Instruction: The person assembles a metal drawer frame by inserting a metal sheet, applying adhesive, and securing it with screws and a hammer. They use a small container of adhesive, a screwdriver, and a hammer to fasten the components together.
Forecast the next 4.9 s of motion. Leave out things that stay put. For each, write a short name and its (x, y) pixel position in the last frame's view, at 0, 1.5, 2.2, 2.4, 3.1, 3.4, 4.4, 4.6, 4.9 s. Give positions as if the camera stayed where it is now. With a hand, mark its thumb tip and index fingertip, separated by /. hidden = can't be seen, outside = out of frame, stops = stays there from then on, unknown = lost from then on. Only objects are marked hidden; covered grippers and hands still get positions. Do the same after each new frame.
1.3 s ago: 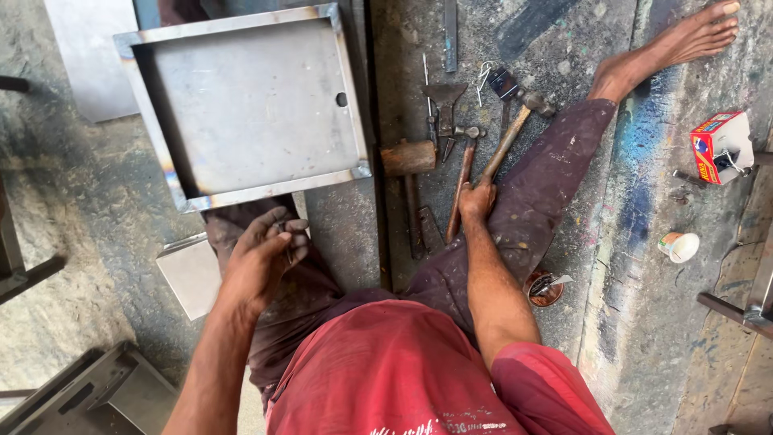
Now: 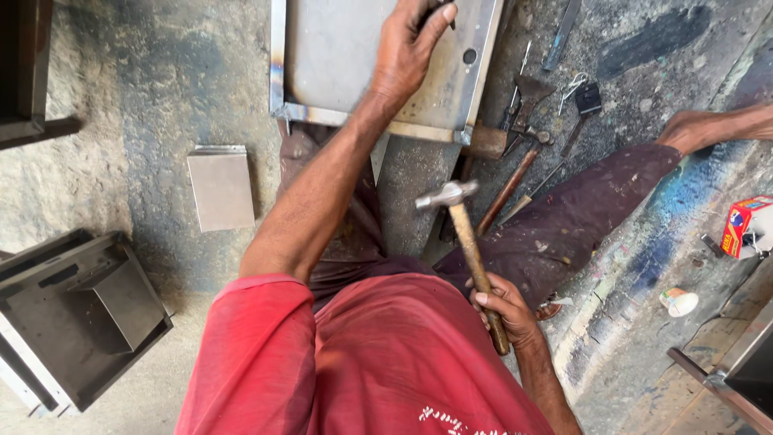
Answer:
small steel punch: (444, 14) outside outside outside (465, 6) (468, 11) (473, 14) (474, 14) (470, 9)
left hand: (451, 10)/(447, 4) outside (450, 3)/outside (454, 1)/outside (475, 20)/(464, 10) (478, 21)/(470, 12) stops
right hand: (481, 294)/(471, 283) outside outside (569, 186)/(564, 165) (468, 285)/(460, 270) stops

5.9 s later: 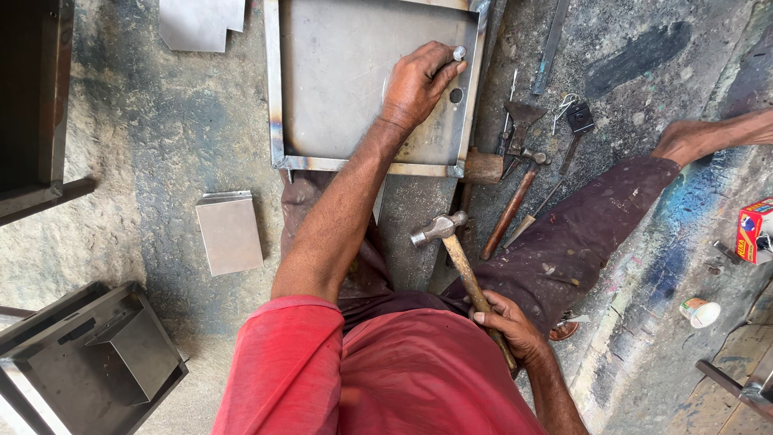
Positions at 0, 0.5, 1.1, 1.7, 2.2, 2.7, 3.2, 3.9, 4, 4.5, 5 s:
ball-peen hammer with light wooden handle: (464, 269) (462, 269) (514, 211) (517, 130) (722, 165) (535, 199) (447, 274) stops
small steel punch: (458, 54) (462, 58) (462, 64) (462, 64) (464, 65) (444, 43) (415, 91) (451, 92) (451, 93) hidden hidden
left hand: (462, 66)/(458, 57) (464, 69)/(461, 55) (464, 71)/(462, 60) (460, 73)/(459, 62) (464, 73)/(462, 64) (455, 51)/(449, 44) (428, 97)/(424, 86) (457, 101)/(450, 97) (457, 102)/(449, 96) (451, 102)/(448, 101) (455, 101)/(448, 109)
right hand: (477, 315)/(468, 301) (477, 315)/(466, 299) (511, 265)/(525, 231) (510, 187)/(533, 147) (599, 224)/(639, 204) (529, 261)/(546, 222) (467, 308)/(461, 280) stops

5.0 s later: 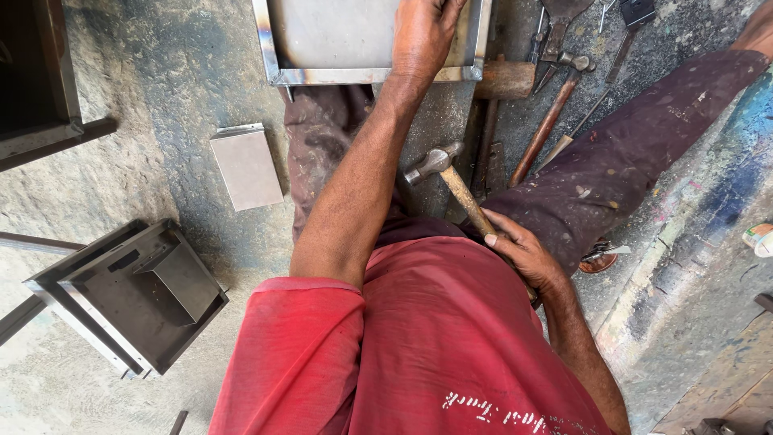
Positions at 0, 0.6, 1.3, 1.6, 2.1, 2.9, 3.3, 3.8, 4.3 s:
ball-peen hammer with light wooden handle: (466, 201) (465, 200) (464, 199) (465, 200) (565, 104) (569, 35) (549, 58) (557, 145) (560, 142)
left hand: outside outside/(459, 5) outside/(460, 3) outside outside outside outside outside outside
right hand: (488, 237)/(485, 212) (487, 237)/(484, 211) (488, 237)/(483, 211) (487, 244)/(489, 214) (555, 176)/(585, 133) (563, 128)/(598, 69) (570, 136)/(610, 93) (549, 210)/(569, 172) (550, 209)/(571, 170)

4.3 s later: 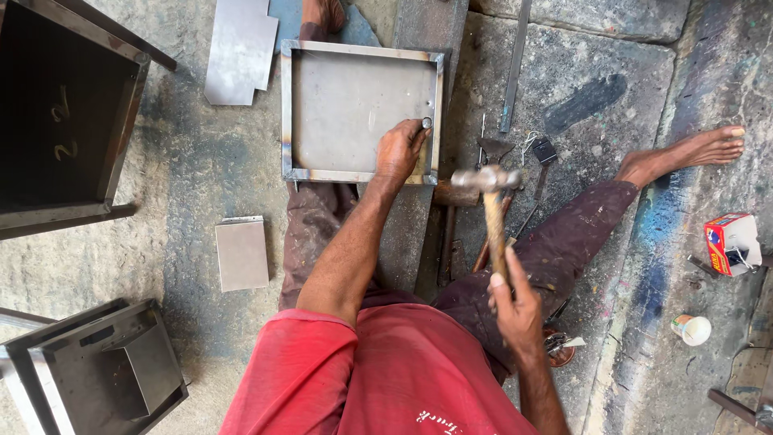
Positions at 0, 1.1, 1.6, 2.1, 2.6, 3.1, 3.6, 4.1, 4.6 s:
ball-peen hammer with light wooden handle: (495, 227) (523, 164) (460, 263) (441, 281) (441, 281) (441, 281) (441, 281) (512, 217) (467, 150)
small steel punch: (425, 124) (431, 127) (375, 116) (272, 112) (267, 117) (406, 99) (432, 113) (433, 118) (434, 124)
left hand: (431, 127)/(425, 123) (432, 131)/(430, 126) (388, 115)/(385, 110) (282, 116)/(280, 120) (276, 117)/(278, 120) (415, 111)/(413, 103) (434, 124)/(430, 117) (436, 129)/(432, 117) (435, 136)/(429, 129)
right hand: (495, 280)/(508, 250) (504, 217)/(527, 187) (477, 302)/(479, 272) (442, 177)/(433, 176) (443, 176)/(436, 178) (439, 176)/(434, 179) (446, 253)/(443, 250) (506, 259)/(519, 229) (472, 191)/(485, 160)

